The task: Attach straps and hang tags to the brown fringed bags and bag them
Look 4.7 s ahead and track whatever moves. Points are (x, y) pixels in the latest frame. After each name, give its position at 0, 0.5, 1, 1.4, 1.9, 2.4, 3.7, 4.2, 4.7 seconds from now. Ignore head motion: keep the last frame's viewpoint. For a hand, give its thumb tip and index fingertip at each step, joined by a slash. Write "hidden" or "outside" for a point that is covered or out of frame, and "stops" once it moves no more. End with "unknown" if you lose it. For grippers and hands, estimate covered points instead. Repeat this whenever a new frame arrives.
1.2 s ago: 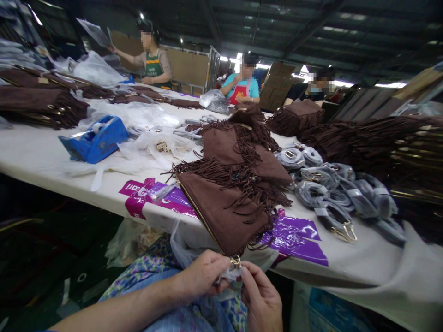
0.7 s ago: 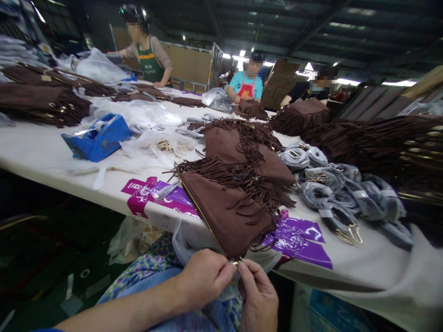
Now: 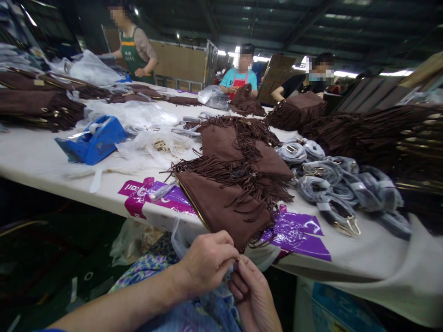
brown fringed bag with gold zipper: (225, 207) (225, 205) (223, 203) (219, 190) (224, 195) (224, 200) (223, 195) (222, 193) (223, 198)
tan paper hang tag: hidden hidden hidden hidden hidden hidden hidden (245, 275) (263, 241)
left hand: (232, 257)/(238, 264) (233, 261)/(232, 261) (232, 250)/(233, 252) (249, 221)/(253, 227) (252, 239)/(253, 241) (238, 255)/(247, 252) (240, 234)/(244, 238) (242, 226)/(243, 226) (244, 242)/(250, 237)
right hand: (240, 261)/(237, 267) (239, 256)/(237, 264) (239, 260)/(235, 260) (245, 240)/(242, 238) (257, 231)/(254, 230) (256, 240)/(253, 240) (256, 244)/(254, 253) (262, 273)/(258, 262) (270, 246)/(277, 247)

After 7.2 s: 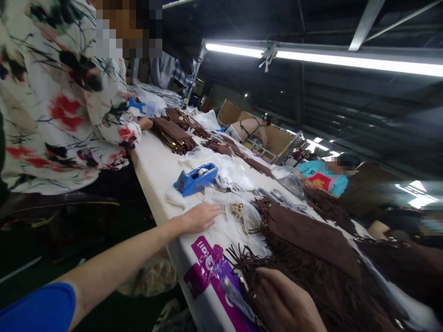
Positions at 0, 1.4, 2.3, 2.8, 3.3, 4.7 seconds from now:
brown fringed bag with gold zipper: (284, 304) (274, 284) outside outside outside outside
left hand: (214, 223)/(223, 216) (209, 218)/(215, 221) outside unknown
right hand: (258, 274)/(252, 271) (276, 253)/(279, 267) unknown

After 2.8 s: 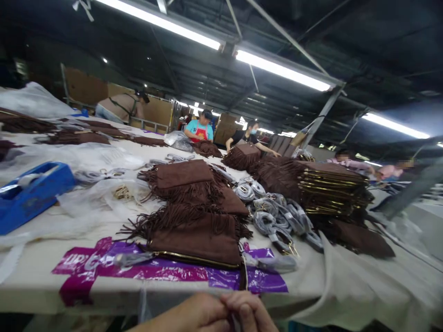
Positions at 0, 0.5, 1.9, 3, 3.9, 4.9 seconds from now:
brown fringed bag with gold zipper: (194, 240) (205, 238) (186, 233) (199, 237) (200, 236) (197, 239)
left hand: (234, 326)/outside (188, 230)/(182, 236) (210, 276)/(211, 278) (228, 250)/(233, 243) (228, 250)/(233, 248) unknown

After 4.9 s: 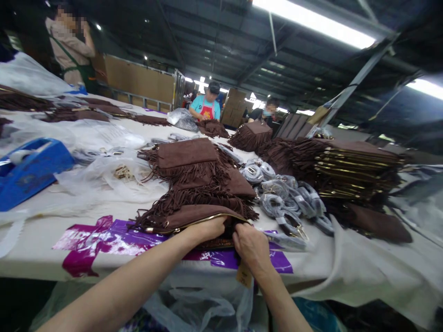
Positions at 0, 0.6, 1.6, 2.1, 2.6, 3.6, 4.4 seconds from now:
brown fringed bag with gold zipper: (197, 219) (195, 221) (204, 225) (201, 226) (200, 238) (183, 234) (177, 241)
coiled wrapped strap with gold clasps: hidden hidden (200, 186) (205, 187) (208, 186) (217, 214) (211, 220)
right hand: (238, 231)/(236, 236) (235, 231)/(230, 238) (230, 236)/(230, 242) (237, 235)/(233, 238) (239, 234)/(236, 242) (236, 234)/(236, 245) (271, 248)/(258, 248)

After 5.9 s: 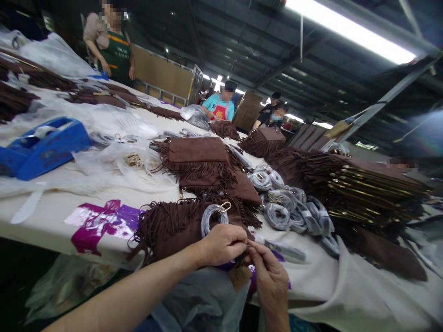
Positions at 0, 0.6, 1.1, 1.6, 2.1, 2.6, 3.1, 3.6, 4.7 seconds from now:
brown fringed bag with gold zipper: (183, 234) (183, 234) (183, 235) (183, 235) (182, 234) (207, 233) (212, 227) (198, 217) (197, 222)
coiled wrapped strap with gold clasps: (215, 221) (214, 221) (214, 221) (214, 221) (214, 222) (254, 212) (209, 238) hidden hidden
left hand: (244, 246)/(238, 253) (244, 247)/(239, 254) (244, 248)/(239, 254) (241, 244)/(237, 250) (222, 269)/(228, 261) (196, 231)/(192, 236) (204, 224)/(199, 228) (185, 229)/(185, 237) (153, 245)/(152, 251)
right hand: (250, 249)/(246, 243) (253, 249)/(246, 244) (252, 249)/(245, 246) (248, 245)/(242, 245) (250, 226)/(245, 223) (258, 217)/(258, 216) (219, 239)/(218, 239) unknown

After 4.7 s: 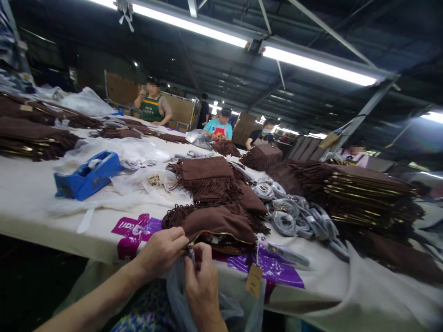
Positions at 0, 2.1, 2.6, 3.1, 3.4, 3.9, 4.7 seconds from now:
brown fringed bag with gold zipper: (206, 171) hidden (212, 162) (223, 207) (222, 217) (212, 213) (218, 220)

